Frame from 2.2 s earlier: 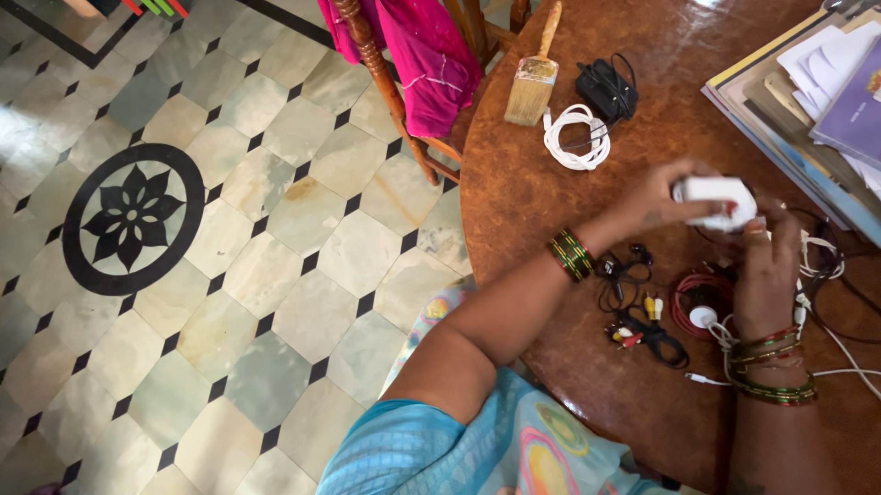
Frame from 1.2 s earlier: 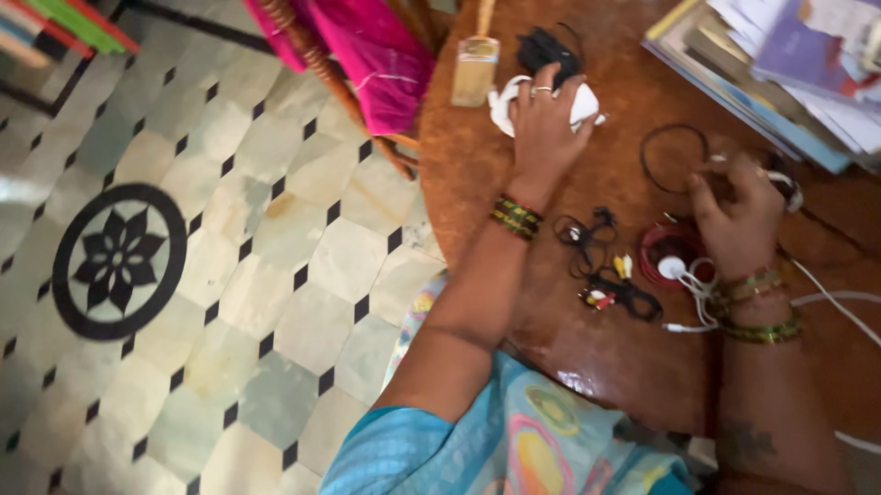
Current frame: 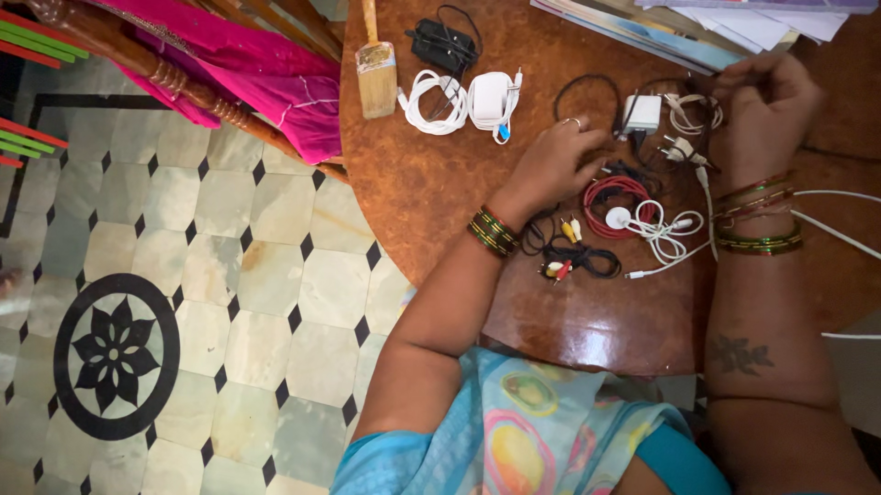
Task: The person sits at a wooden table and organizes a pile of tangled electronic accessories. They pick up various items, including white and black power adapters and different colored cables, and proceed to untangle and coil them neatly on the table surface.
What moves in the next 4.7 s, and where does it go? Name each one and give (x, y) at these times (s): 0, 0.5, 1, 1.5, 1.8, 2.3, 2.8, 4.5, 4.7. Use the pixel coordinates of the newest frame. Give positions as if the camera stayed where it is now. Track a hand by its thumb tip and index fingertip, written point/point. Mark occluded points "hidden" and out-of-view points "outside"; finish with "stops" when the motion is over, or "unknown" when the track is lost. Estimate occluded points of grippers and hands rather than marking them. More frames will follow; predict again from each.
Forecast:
white charger with black cable: (641, 113) (644, 107) (620, 101) (563, 102) (550, 97) (545, 108) (579, 160) hidden hidden
left hand: (605, 162)/(610, 145) (588, 130)/(607, 113) (598, 120)/(595, 95) (552, 94)/(561, 87) (534, 92)/(547, 73) (535, 85)/(575, 85) (598, 158)/(616, 141) (501, 123)/(500, 122) unknown
right hand: (743, 91)/(732, 75) (626, 123)/(664, 103) (607, 115)/(635, 79) (590, 132)/(597, 101) (594, 128)/(593, 117) (581, 141)/(592, 142) (609, 138)/(603, 130) (497, 152)/(499, 157) (472, 157)/(475, 161)

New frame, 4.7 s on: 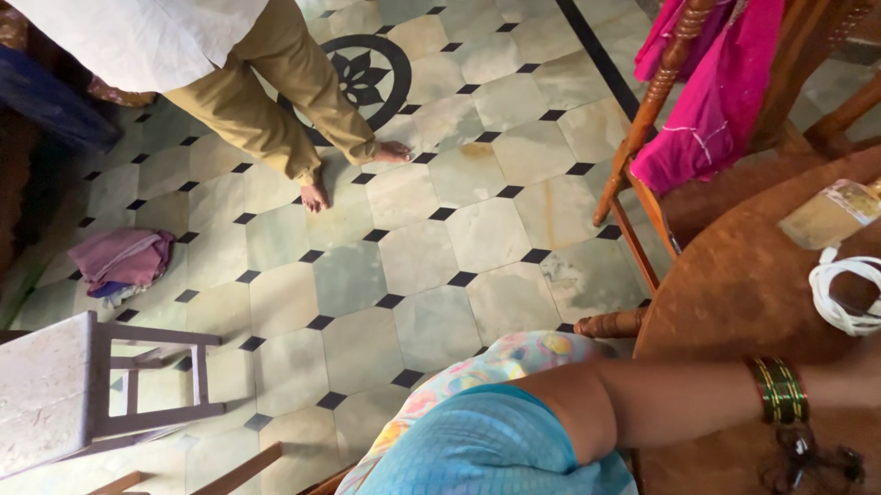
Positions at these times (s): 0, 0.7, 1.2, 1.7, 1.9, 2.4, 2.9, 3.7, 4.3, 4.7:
right hand: (806, 328)/(796, 331) outside outside outside outside outside outside outside outside outside

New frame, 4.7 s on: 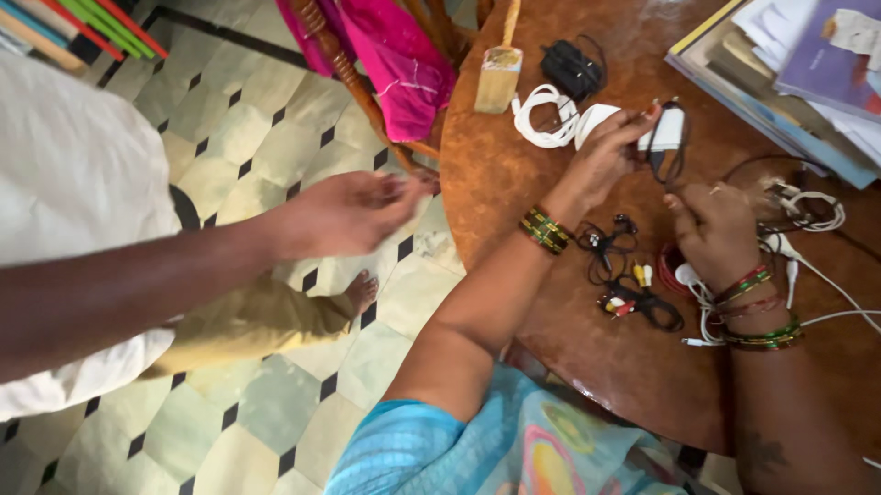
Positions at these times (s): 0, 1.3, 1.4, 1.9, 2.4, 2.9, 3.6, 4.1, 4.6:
white charger with black cable: (663, 131) (676, 155) (673, 153) (665, 129) (663, 120) (677, 119) (689, 203) (683, 185) (672, 146)
left hand: (648, 116)/(659, 120) (660, 131)/(678, 125) (655, 127)/(672, 119) (643, 115)/(655, 108) (648, 107)/(645, 114) (653, 107)/(660, 114) (709, 186)/(698, 183) (703, 170)/(678, 162) (668, 126)/(661, 131)
right hand: (667, 199)/(684, 210) (662, 205)/(671, 198) (661, 205)/(671, 199) (661, 204)/(670, 200) (662, 204)/(669, 197) (662, 202)/(666, 197) (723, 184)/(723, 180) (728, 171)/(754, 187) (706, 174)/(721, 184)

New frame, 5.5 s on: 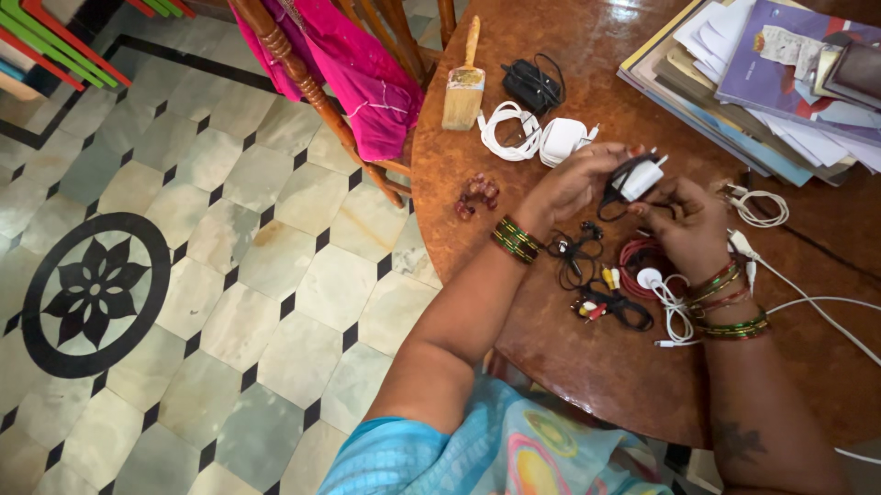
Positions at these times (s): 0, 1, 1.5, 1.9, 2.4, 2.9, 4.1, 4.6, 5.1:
white charger with black cable: (637, 179) (638, 229) (639, 195) (644, 186) (644, 183) (625, 161) (629, 136) (643, 216) (649, 210)
left hand: (624, 155)/(645, 154) (655, 220)/(639, 209) (660, 199)/(642, 179) (662, 190)/(645, 173) (661, 184)/(644, 166) (630, 145)/(606, 153) (605, 124)/(616, 123) (657, 208)/(642, 207) (665, 210)/(642, 198)
right hand: (637, 209)/(649, 203) (673, 199)/(673, 195) (683, 190)/(699, 195) (686, 179)/(697, 172) (687, 179)/(696, 172) (654, 187)/(677, 203) (650, 190)/(661, 195) (673, 181)/(676, 181) (686, 181)/(687, 167)

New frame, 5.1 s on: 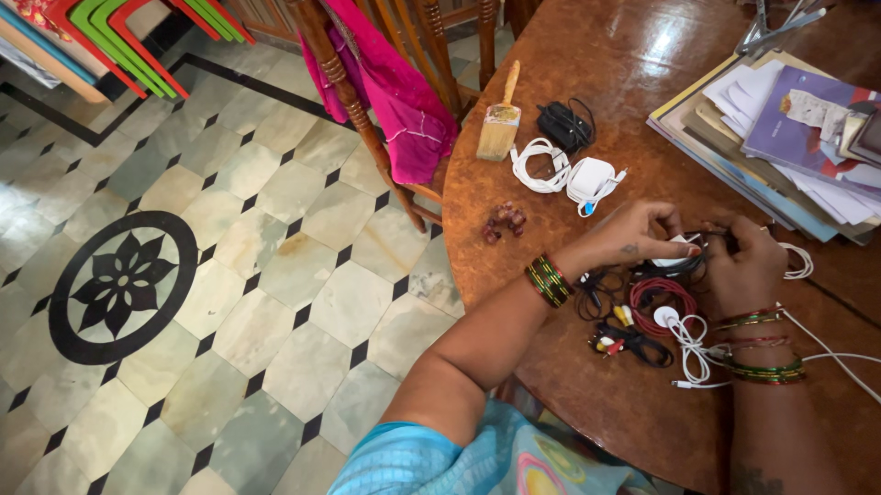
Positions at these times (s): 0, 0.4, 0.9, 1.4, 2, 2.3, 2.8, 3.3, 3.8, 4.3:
white charger with black cable: (674, 253) (674, 251) (667, 225) (666, 203) (667, 205) (672, 206) (671, 215) (675, 219) (670, 213) (677, 218)
left hand: (691, 254)/(669, 241) (688, 252)/(668, 236) (682, 226)/(662, 211) (671, 194)/(648, 195) (664, 188)/(653, 197) (673, 195)/(655, 199) (683, 213)/(655, 201) (684, 215)/(659, 204) (680, 206)/(658, 203) (688, 215)/(657, 205)
right hand: (713, 230)/(714, 216) (713, 226)/(715, 217) (705, 224)/(710, 217) (697, 227)/(697, 219) (678, 234)/(693, 230) (678, 232)/(695, 223) (701, 224)/(712, 222) (706, 222)/(711, 214) (686, 233)/(696, 217) (700, 234)/(706, 224)

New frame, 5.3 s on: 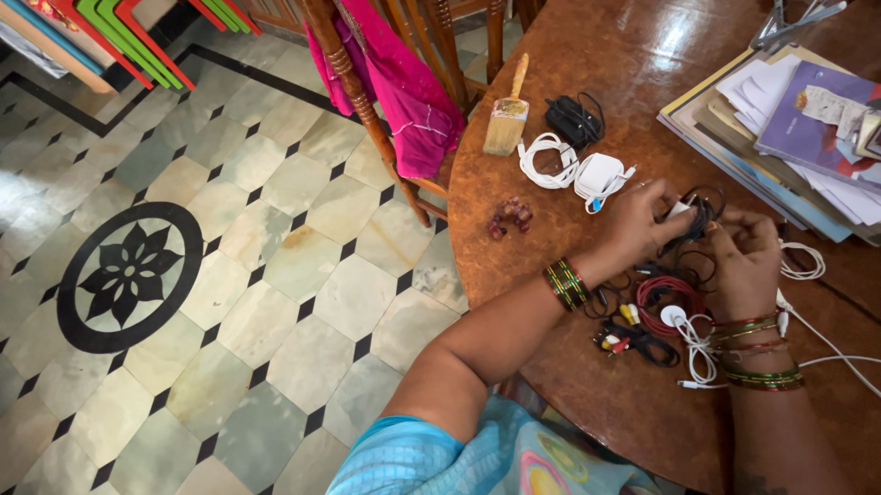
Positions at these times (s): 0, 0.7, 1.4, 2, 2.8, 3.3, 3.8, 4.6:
white charger with black cable: (687, 217) (688, 212) (695, 235) (683, 206) stops
left hand: (694, 217)/(670, 204) (694, 213)/(671, 201) (694, 233)/(692, 223) (687, 197)/(672, 194) (682, 193)/(673, 188) (679, 191)/(677, 183) (670, 188)/(694, 172) (695, 207)/(692, 178)
right hand: (714, 226)/(720, 218) (707, 236)/(716, 228) (728, 228)/(748, 193) (717, 224)/(730, 211) (709, 224)/(704, 220) (690, 239)/(706, 231) (686, 237)/(701, 231) (695, 236)/(710, 218)

